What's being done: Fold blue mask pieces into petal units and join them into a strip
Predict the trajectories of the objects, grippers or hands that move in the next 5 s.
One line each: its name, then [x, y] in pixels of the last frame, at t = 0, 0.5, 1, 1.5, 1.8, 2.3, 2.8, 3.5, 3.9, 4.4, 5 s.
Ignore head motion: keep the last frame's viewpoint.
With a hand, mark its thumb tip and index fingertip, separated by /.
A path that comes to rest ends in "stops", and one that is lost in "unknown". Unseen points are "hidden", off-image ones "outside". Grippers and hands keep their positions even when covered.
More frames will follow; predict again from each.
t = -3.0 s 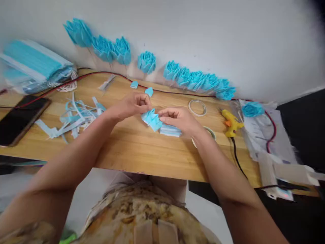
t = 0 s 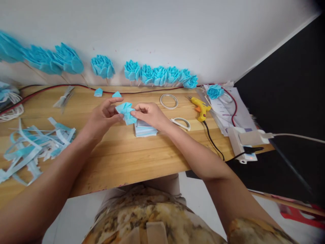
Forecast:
strip of joined blue petals: [126, 113] [120, 111] [117, 110] [117, 112] [120, 113] [118, 114] [123, 118] [117, 109] [112, 132] stops
folded blue mask petal: [117, 95] [117, 95] [117, 95] [117, 95] [117, 95] [117, 95] [117, 95] [117, 95] [117, 95] [118, 96] [134, 111]
left hand: [126, 115]/[123, 100] [127, 115]/[124, 101] [126, 114]/[122, 99] [127, 116]/[125, 100] [129, 117]/[127, 101] [128, 116]/[125, 100] [131, 121]/[130, 102] [108, 100]/[105, 87] [106, 97]/[109, 97] [115, 98]/[116, 101] [127, 110]/[126, 117]
right hand: [129, 112]/[135, 117] [129, 113]/[137, 117] [132, 109]/[134, 113] [131, 110]/[134, 115] [129, 115]/[137, 118] [131, 109]/[135, 117] [130, 113]/[136, 117] [133, 107]/[136, 111] [124, 108]/[129, 115] [137, 113]/[132, 110] [137, 108]/[138, 111]

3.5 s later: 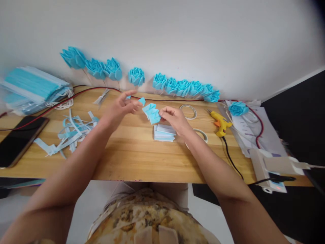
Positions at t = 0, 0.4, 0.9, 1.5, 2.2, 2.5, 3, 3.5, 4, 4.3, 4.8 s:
strip of joined blue petals: [152, 113] [145, 131] stops
folded blue mask petal: [142, 101] [142, 101] [144, 101] [159, 117] [155, 119] [155, 117] [157, 124] [154, 118] [154, 116] stops
left hand: [140, 104]/[138, 93] [135, 101]/[137, 102] [141, 103]/[141, 105] [153, 114]/[151, 121] [152, 116]/[147, 122] [153, 120]/[148, 123] [155, 126]/[150, 127] [151, 120]/[145, 124] [150, 116]/[146, 119] [154, 118]/[152, 121] [153, 120]/[153, 120]
right hand: [158, 113]/[159, 116] [150, 112]/[151, 119] [160, 118]/[155, 115] [162, 114]/[162, 117] [157, 121]/[159, 124] [158, 119]/[161, 124] [159, 117]/[160, 124] [158, 119]/[158, 124] stops

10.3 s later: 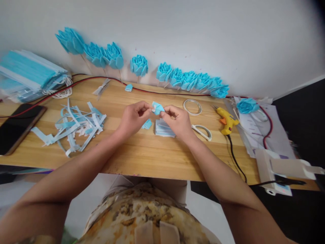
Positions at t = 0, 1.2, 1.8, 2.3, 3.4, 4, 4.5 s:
folded blue mask petal: [157, 108] [152, 112] [156, 118] [156, 116] [158, 112] [158, 114] [158, 114]
left hand: [151, 111]/[152, 112] [110, 105]/[110, 110] [155, 115]/[151, 120] [155, 107]/[151, 114] [155, 112]/[156, 112] [155, 113]/[155, 115] [153, 113]/[156, 115]

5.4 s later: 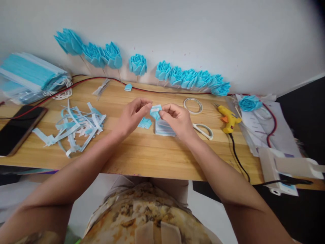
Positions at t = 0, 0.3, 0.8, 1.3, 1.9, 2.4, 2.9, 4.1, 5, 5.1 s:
left hand: [152, 105]/[152, 108] [154, 111]/[150, 116] [154, 112]/[150, 117] [153, 111]/[152, 115] [154, 112]/[155, 112] [151, 113]/[153, 116] [152, 113]/[154, 115] [151, 114]/[153, 116] [154, 113]/[150, 116] [154, 114]/[150, 116]

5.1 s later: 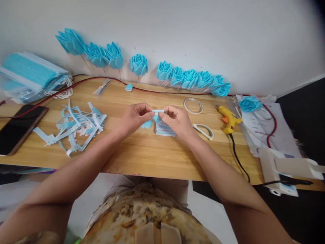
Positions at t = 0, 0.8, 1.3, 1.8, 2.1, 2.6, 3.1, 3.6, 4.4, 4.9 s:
left hand: [155, 114]/[151, 116] [154, 110]/[151, 114] [155, 112]/[156, 113] [152, 113]/[154, 116] [153, 114]/[155, 115] [151, 114]/[154, 116] [153, 114]/[155, 115] [150, 104]/[150, 108] [152, 109]/[149, 114] [155, 113]/[154, 117]
right hand: [158, 114]/[163, 119] [160, 113]/[159, 113] [160, 115]/[158, 116] [160, 115]/[157, 116] [159, 115]/[157, 116] [159, 115]/[156, 116] [159, 115]/[156, 115] [161, 111]/[161, 113] [165, 110]/[162, 107] [159, 114]/[159, 118]

